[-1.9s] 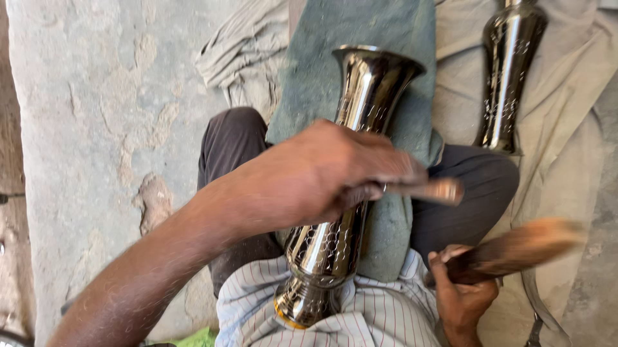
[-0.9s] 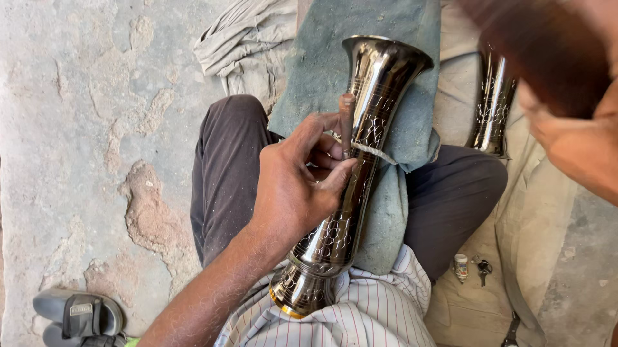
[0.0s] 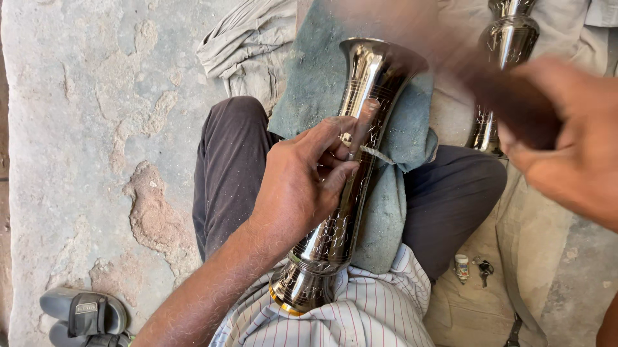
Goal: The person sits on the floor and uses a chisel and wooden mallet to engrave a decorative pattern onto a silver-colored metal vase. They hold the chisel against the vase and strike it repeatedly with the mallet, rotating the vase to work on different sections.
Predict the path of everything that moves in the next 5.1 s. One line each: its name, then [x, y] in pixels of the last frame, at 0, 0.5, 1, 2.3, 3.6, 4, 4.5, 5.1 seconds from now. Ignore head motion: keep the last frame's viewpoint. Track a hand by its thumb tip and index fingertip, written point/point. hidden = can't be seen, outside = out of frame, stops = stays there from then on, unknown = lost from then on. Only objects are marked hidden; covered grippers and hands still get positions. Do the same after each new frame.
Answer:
small wooden-handled chisel: [362, 128] [370, 135] [342, 146] [390, 166] [377, 150] [339, 146] [332, 149] [371, 152]
wooden mallet stick: [464, 67] [441, 92] [413, 110] [510, 157] [512, 125] [469, 47] [431, 74] [458, 119]
left hand: [353, 166]/[356, 122] [356, 175]/[361, 130] [348, 179]/[339, 148] [362, 189]/[384, 161] [353, 183]/[372, 142] [348, 183]/[338, 143] [347, 183]/[332, 156] [359, 186]/[367, 147]
right hand: [497, 130]/[506, 83] [486, 143]/[486, 110] [498, 144]/[475, 94] [480, 220]/[492, 208] [516, 190]/[516, 161] [531, 118]/[504, 79] [531, 125]/[489, 97] [532, 167]/[518, 143]

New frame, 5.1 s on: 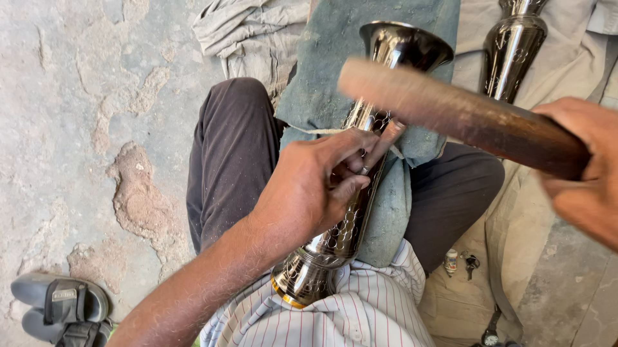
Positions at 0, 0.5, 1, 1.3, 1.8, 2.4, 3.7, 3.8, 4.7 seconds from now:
small wooden-handled chisel: [382, 146] [411, 177] [410, 208] [414, 199] [407, 160] [397, 159] [307, 137] [235, 113] [278, 143]
wooden mallet stick: [464, 116] [509, 201] [545, 262] [540, 245] [579, 222] [528, 140] [511, 81] [587, 123] hidden
left hand: [368, 179]/[379, 140] [373, 192]/[399, 170] [383, 193]/[420, 194] [369, 185]/[405, 192] [373, 183]/[402, 149] [367, 181]/[393, 152] [341, 179]/[318, 148] [253, 154]/[244, 114] [293, 155]/[282, 133]
right hand: [532, 167]/[521, 143] [488, 240]/[504, 224] [471, 248]/[485, 247] [465, 241]/[480, 241] [519, 226]/[540, 218] [518, 198]/[537, 183] [549, 159]/[559, 104] [509, 172]/[538, 135] [411, 181]/[376, 159]

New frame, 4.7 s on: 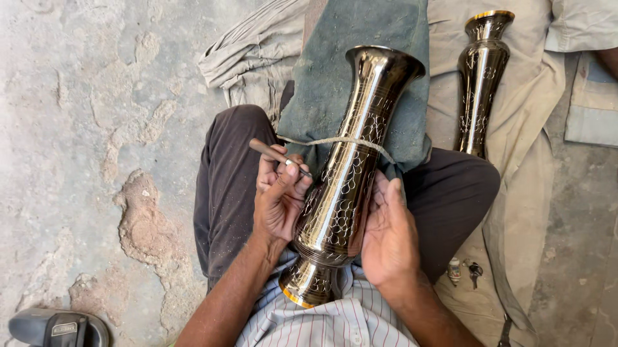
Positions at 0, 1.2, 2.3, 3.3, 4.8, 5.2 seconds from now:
small wooden-handled chisel: [279, 158] [360, 176] [376, 170] [396, 218] [379, 170] [340, 166]
wooden mallet stick: hidden [411, 306] [458, 157] [425, 258] [439, 180] [518, 114]
left hand: [293, 169]/[283, 149] [354, 201]/[363, 171] [359, 202]/[376, 158] [371, 194]/[402, 198] [355, 190]/[376, 164] [344, 192]/[340, 154]
right hand: [404, 186]/[370, 169] [383, 269]/[396, 214] [448, 216]/[457, 189] [410, 283]/[421, 274] [467, 218]/[473, 209] [481, 157]/[477, 136]

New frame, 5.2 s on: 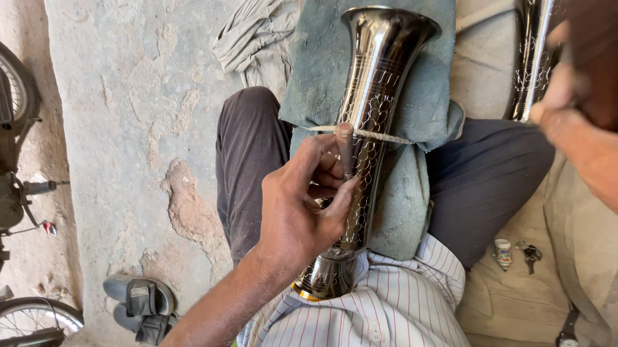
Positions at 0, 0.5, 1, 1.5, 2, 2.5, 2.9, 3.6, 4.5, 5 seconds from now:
small wooden-handled chisel: [346, 151] [340, 158] [390, 152] [409, 163] [425, 200] [422, 215] [428, 175] [424, 193] [403, 160] [353, 143]
wooden mallet stick: [594, 63] [444, 114] [571, 223] [504, 166] [513, 236] [496, 252] [575, 264] [572, 264] [524, 162] [463, 86]
left hand: [353, 180]/[344, 138] [353, 176]/[337, 163] [368, 179]/[388, 141] [375, 186]/[404, 144] [393, 181]/[435, 182] [407, 186]/[438, 194] [391, 182]/[438, 155] [384, 197]/[435, 183] [369, 181]/[398, 156] [357, 182]/[347, 139]
right hand: [538, 124]/[533, 97] [550, 134]/[531, 98] [586, 198]/[610, 191] [505, 228]/[521, 199] [477, 266]/[492, 258] [463, 266]/[480, 264] [485, 259]/[516, 242] [487, 249]/[507, 244] [546, 203]/[562, 182] [553, 101]/[535, 95]

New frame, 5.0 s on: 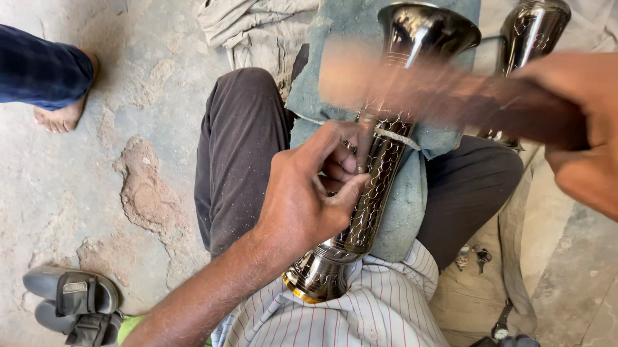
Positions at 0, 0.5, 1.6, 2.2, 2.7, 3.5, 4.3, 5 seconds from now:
small wooden-handled chisel: [365, 143] [369, 144] [431, 210] [443, 197] [443, 202] [428, 225] [419, 194] [389, 142]
wooden mallet stick: [459, 99] [585, 48] [509, 269] [559, 289] [536, 278] [526, 307] [582, 274] [523, 123]
left hand: [363, 183]/[360, 138] [371, 180]/[374, 123] [389, 208]/[442, 197] [403, 197]/[431, 199] [405, 198]/[461, 195] [415, 192]/[450, 214] [382, 193]/[430, 185] [368, 173]/[389, 131]
right hand: [533, 125]/[518, 117] [538, 106]/[557, 86] [484, 292]/[508, 288] [468, 285]/[492, 283] [453, 289]/[476, 278] [459, 282]/[480, 288] [510, 272]/[523, 268] [539, 179]/[546, 151]

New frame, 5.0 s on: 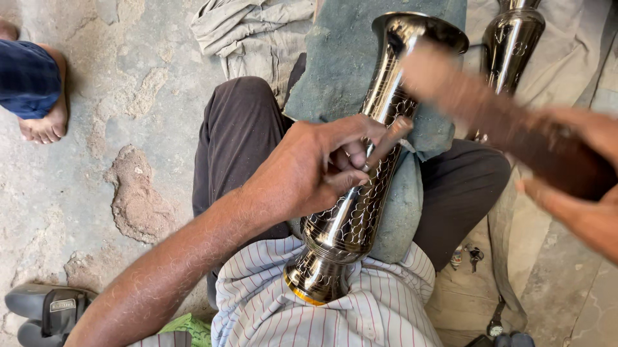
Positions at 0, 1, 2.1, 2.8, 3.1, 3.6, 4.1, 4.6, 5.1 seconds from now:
small wooden-handled chisel: [385, 146] [337, 139] [338, 174] [368, 152] [414, 175] [416, 185] [389, 158] [340, 150] [331, 158]
wooden mallet stick: [507, 125] [604, 97] [404, 136] [570, 76] [551, 210] [544, 224] [551, 165] [436, 68] [413, 76]
left hand: [366, 175]/[385, 134] [350, 174]/[338, 141] [356, 185]/[336, 174] [369, 189]/[379, 140] [381, 195]/[416, 162] [375, 200]/[425, 168] [364, 183]/[392, 148] [352, 183]/[340, 148] [351, 180]/[332, 169]
right hand: [524, 178]/[529, 151] [504, 67]/[500, 23] [511, 124]/[462, 109] [533, 179]/[529, 149] [496, 230]/[508, 209] [487, 235]/[507, 223] [508, 186]/[527, 167] [524, 111]/[497, 65] [543, 107]/[500, 57]

